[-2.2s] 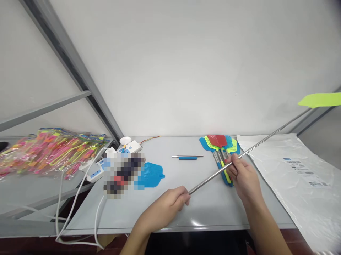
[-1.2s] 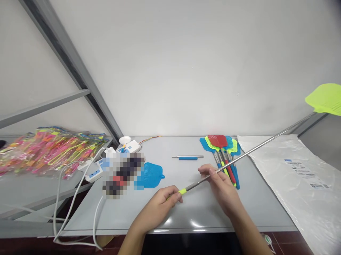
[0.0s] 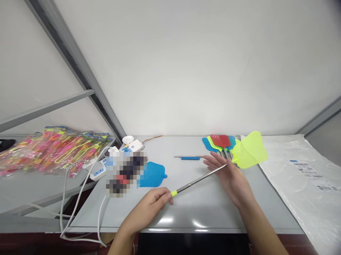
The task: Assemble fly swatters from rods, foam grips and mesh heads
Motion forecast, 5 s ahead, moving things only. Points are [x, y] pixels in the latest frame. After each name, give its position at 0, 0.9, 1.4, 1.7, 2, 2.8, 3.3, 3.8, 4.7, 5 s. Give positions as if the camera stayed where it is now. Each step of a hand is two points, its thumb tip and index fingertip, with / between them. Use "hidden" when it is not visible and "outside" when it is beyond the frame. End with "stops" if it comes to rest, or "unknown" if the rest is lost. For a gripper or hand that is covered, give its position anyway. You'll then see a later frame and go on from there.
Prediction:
yellow-green telescopic fly swatter: [217, 169] [201, 169] [229, 148] [236, 146] [232, 150] [226, 151] stops
telescopic metal rod: [190, 156] [190, 156] [190, 156] [190, 156] [190, 156] [190, 156] [185, 155] [181, 155] [187, 148] [181, 157]
blue foam grip: [191, 159] [191, 159] [191, 159] [191, 159] [191, 159] [191, 159] [185, 158] [180, 159] [182, 174] [182, 175]
left hand: [173, 192]/[172, 204] [184, 186]/[187, 199] [224, 179]/[229, 176] [199, 167]/[203, 167] [196, 167]/[200, 169] [194, 170]/[198, 170] [186, 169]/[189, 172] [179, 165]/[181, 160] [188, 169]/[187, 178] [187, 172]/[190, 175]
right hand: [228, 157]/[211, 154] [210, 161]/[204, 154] [229, 159]/[229, 169] [237, 153]/[240, 162] [232, 155]/[236, 163] [210, 151]/[215, 155] [186, 161]/[187, 160] [171, 157]/[180, 162] [178, 142]/[182, 158] [170, 154]/[175, 168]

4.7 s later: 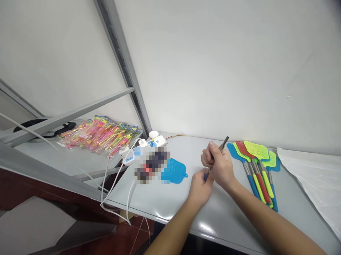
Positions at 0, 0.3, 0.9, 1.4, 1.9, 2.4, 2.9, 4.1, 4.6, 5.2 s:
telescopic metal rod: [220, 150] [210, 159] [208, 161] [220, 166] [229, 162] [217, 166] [208, 170] [208, 176] [191, 176] [178, 181]
blue foam grip: [206, 176] [205, 177] [206, 175] [210, 178] [214, 176] [208, 187] [193, 182] [194, 189] [190, 195] [179, 204]
left hand: [214, 172]/[212, 181] [212, 175]/[215, 179] [211, 174]/[213, 181] [212, 179]/[216, 184] [206, 189]/[204, 197] [205, 204]/[198, 215] [176, 163]/[189, 170] [182, 168]/[192, 181] [189, 175]/[193, 191] [179, 184]/[184, 188]
right hand: [211, 142]/[213, 160] [201, 153]/[203, 169] [207, 144]/[207, 160] [222, 142]/[220, 161] [241, 127]/[241, 140] [219, 137]/[223, 146] [224, 140]/[222, 153] [223, 144]/[218, 163] [190, 149]/[187, 157] [179, 177]/[180, 161]

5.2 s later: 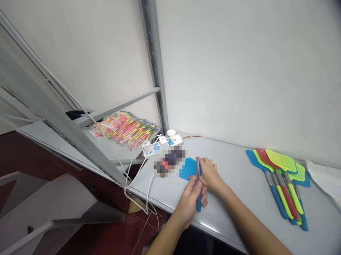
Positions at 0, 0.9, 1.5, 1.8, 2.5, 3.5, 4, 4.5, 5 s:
telescopic metal rod: [198, 177] [232, 189] [232, 189] [231, 188] [226, 187] [235, 183] [249, 186] [267, 180] [286, 176]
blue foam grip: [199, 199] hidden hidden hidden hidden [212, 228] [206, 226] hidden hidden
blue mesh swatter head: [190, 169] [265, 164] [265, 163] [263, 162] [254, 161] [264, 142] [325, 132] outside outside
left hand: [200, 180]/[204, 184] [234, 192]/[235, 202] [234, 190]/[235, 202] [236, 191]/[233, 202] [229, 190]/[227, 199] [233, 189]/[234, 204] [237, 197]/[233, 211] [238, 197]/[230, 210] [229, 193]/[221, 204]
right hand: [196, 175]/[197, 160] [270, 170]/[268, 167] [270, 168]/[270, 165] [267, 167]/[265, 166] [254, 167]/[253, 167] [249, 159]/[247, 166] [254, 166]/[248, 179] [252, 170]/[246, 188] [256, 169]/[247, 186]

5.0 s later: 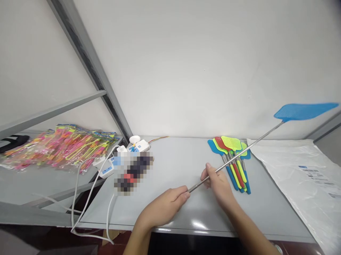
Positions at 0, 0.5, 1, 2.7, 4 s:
telescopic metal rod: [229, 162] [243, 154] [248, 157] [182, 175] [239, 149]
blue mesh swatter head: [304, 111] [327, 100] [335, 111] [229, 148] [236, 130]
left hand: [190, 193]/[184, 206] [187, 192]/[181, 203] [171, 189]/[170, 197] [165, 185]/[166, 196] [226, 163]/[228, 162]
right hand: [209, 162]/[205, 179] [205, 163]/[201, 179] [227, 154]/[220, 167] [234, 147]/[231, 139] [240, 149]/[241, 157]

